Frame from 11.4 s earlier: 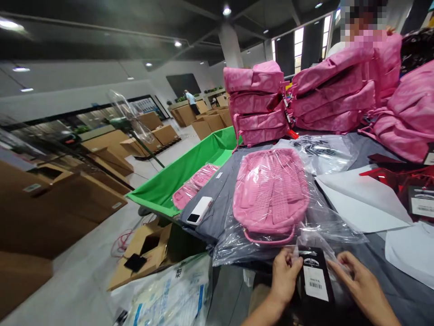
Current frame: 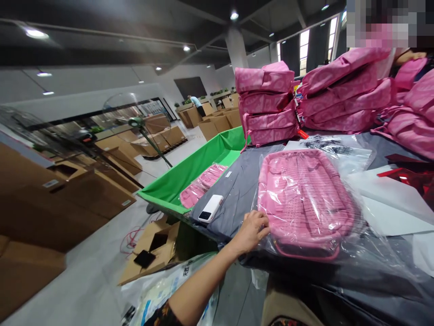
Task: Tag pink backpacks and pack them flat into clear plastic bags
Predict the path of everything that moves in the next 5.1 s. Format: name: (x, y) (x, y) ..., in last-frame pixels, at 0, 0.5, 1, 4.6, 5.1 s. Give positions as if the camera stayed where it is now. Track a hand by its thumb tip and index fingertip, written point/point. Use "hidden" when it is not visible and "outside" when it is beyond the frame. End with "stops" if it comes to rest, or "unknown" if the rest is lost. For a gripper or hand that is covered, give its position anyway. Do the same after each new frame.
pink backpack: hidden hidden hidden outside (290, 200)
left hand: (270, 228)/(268, 232) (272, 230)/(270, 231) (272, 229)/(270, 230) (406, 196)/outside (255, 191)/(253, 191)

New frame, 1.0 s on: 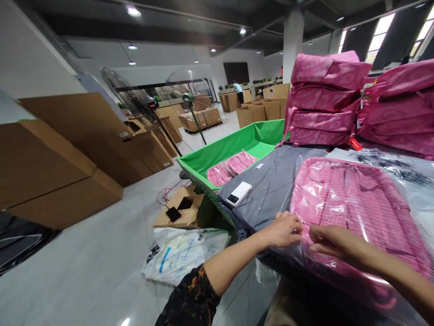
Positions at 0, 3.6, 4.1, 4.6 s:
pink backpack: hidden hidden (331, 217) (344, 221)

